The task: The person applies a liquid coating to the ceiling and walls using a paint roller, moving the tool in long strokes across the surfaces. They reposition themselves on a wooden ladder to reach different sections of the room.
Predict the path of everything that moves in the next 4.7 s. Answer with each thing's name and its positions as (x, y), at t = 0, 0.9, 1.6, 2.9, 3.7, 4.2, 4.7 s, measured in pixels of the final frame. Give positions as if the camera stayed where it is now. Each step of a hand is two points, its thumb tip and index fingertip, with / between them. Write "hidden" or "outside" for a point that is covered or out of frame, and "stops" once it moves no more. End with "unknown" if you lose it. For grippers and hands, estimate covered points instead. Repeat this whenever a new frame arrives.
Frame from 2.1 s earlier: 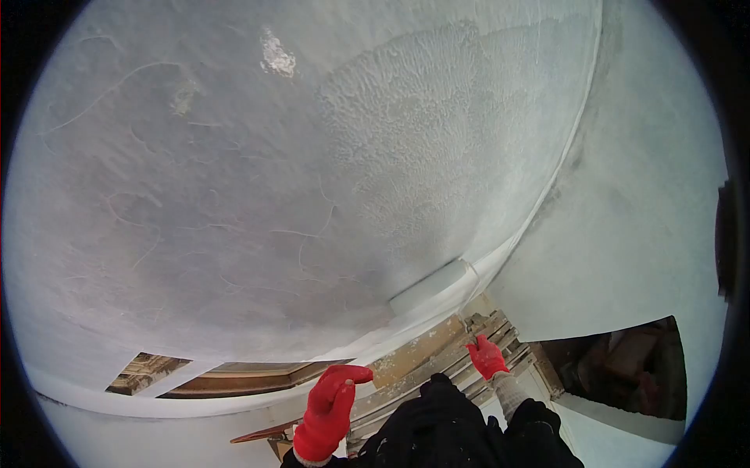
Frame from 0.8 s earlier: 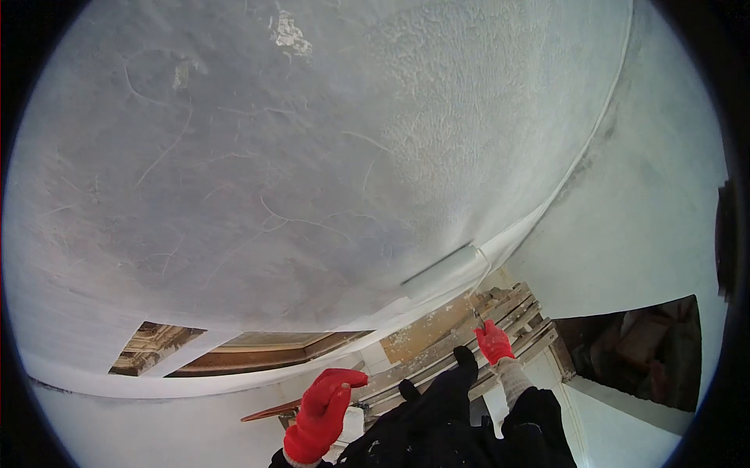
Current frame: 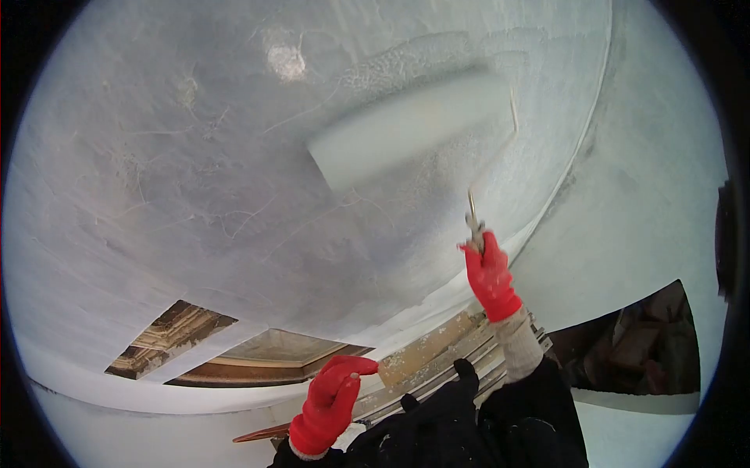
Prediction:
paint roller: (410, 124) (369, 220) (391, 309) (354, 323) (330, 328) (299, 332) (177, 313)
left hand: (355, 375)/(369, 367) (297, 391)/(308, 385) (280, 398)/(289, 393) (238, 415)/(247, 410) (232, 422)/(240, 414) (290, 424)/(294, 404) (237, 398)/(247, 388)
right hand: (466, 240)/(473, 240) (432, 319)/(438, 315) (425, 364)/(435, 364) (389, 385)/(399, 383) (367, 393)/(376, 390) (350, 410)/(354, 394) (296, 414)/(294, 396)

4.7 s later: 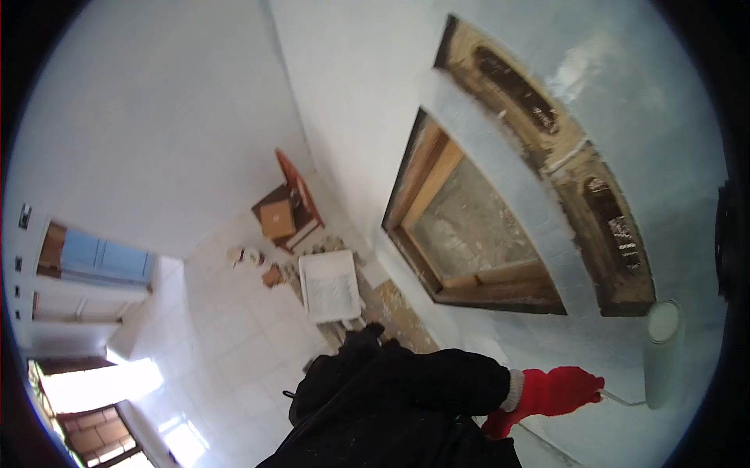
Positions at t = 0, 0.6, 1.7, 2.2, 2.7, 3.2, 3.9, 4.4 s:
paint roller: (662, 357) (639, 317) (649, 299) hidden hidden hidden (615, 211) (591, 217)
left hand: (595, 398)/(591, 390) (609, 385)/(608, 383) (616, 359)/(608, 368) (647, 340)/(650, 339) unknown
right hand: (522, 387)/(533, 375) (542, 373)/(558, 360) (557, 374)/(584, 378) unknown

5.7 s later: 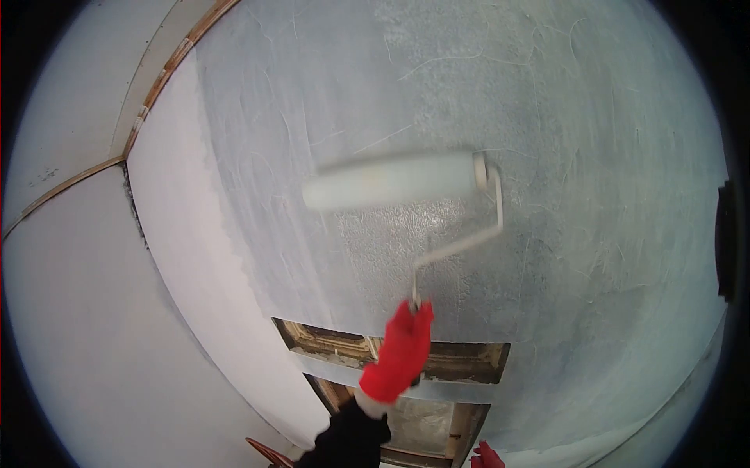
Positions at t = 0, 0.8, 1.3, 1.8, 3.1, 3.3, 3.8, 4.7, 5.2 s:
paint roller: (395, 180) outside outside (320, 38) (495, 308) (494, 223) outside (442, 338) (429, 286)
left hand: (425, 307)/(427, 313) outside (289, 20)/(306, 48) (372, 181)/(381, 207) (509, 404)/(507, 394) (512, 367)/(513, 346) outside (454, 432)/(465, 425) (439, 388)/(459, 387)
right hand: (476, 449)/(484, 434) (534, 391)/(540, 365) (495, 422)/(502, 401) (479, 429)/(497, 400) (510, 415)/(494, 401) (501, 373)/(507, 351) outside (433, 446)/(453, 425) (438, 407)/(440, 386)

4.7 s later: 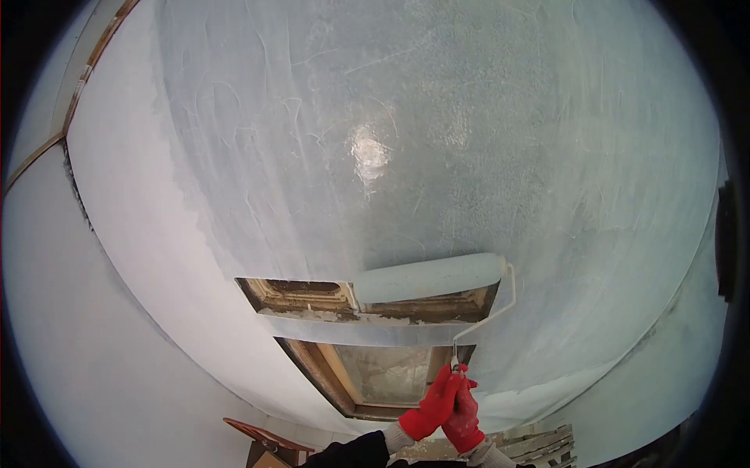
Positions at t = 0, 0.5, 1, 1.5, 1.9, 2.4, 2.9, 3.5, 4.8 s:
paint roller: (429, 277) (416, 221) outside outside (353, 285) (361, 282) (306, 147) outside (310, 259)
left hand: (458, 375)/(466, 367) (443, 329)/(460, 325) outside (331, 40)/(328, 34) (397, 341)/(398, 321) (389, 329)/(397, 328) (322, 233)/(325, 219) (226, 248)/(233, 227) (328, 347)/(327, 331)
right hand: (439, 393)/(456, 368) (442, 350)/(437, 329) outside (362, 7)/(370, 7) (389, 381)/(396, 358) (383, 382)/(386, 365) (328, 300)/(336, 295) outside (330, 365)/(329, 353)

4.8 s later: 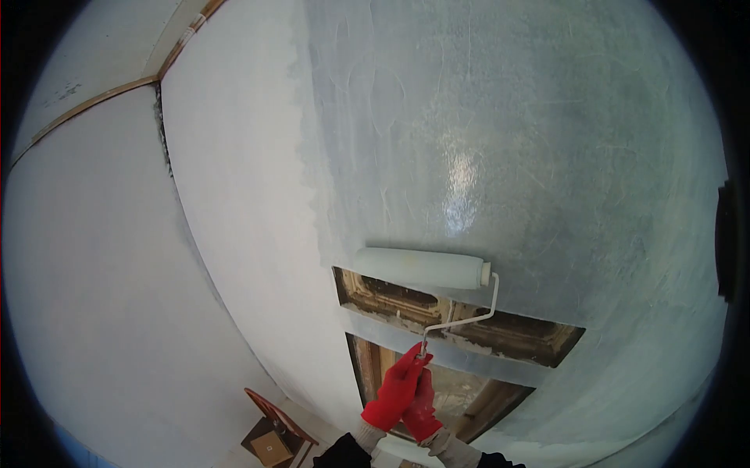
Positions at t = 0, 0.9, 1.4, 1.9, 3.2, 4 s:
paint roller: (422, 268) outside (379, 137) (376, 281) outside (281, 162)
left hand: (419, 359)/(421, 342) (374, 206)/(368, 164) (354, 322)/(349, 297) (374, 365)/(374, 353) (303, 331)/(301, 306) (328, 338)/(327, 317)
right hand: (407, 375)/(408, 363) outside (390, 298)/(393, 297) (361, 376)/(367, 368) (296, 8)/(314, 10) (335, 313)/(336, 301)

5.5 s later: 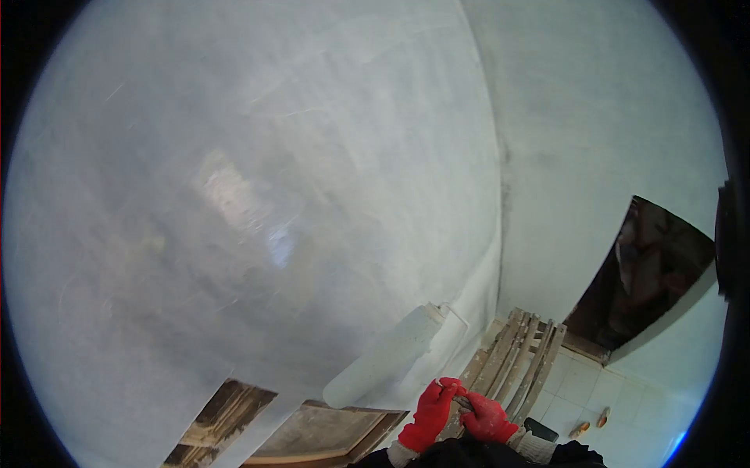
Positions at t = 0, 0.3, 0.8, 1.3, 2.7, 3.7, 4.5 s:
paint roller: (383, 357) (416, 347) (421, 328) (481, 272) (533, 207) (514, 201) (493, 209)
left hand: (454, 384)/(459, 383) (474, 376)/(477, 375) (476, 361)/(478, 364) (501, 306)/(501, 306) (533, 215)/(536, 225) (538, 223)/(540, 224) (507, 244)/(506, 252)
right hand: (460, 413)/(462, 394) (472, 404)/(474, 393) (475, 393)/(479, 378) (535, 314)/(536, 309) (574, 232)/(575, 236) (563, 218)/(564, 213) (531, 225)/(534, 228)

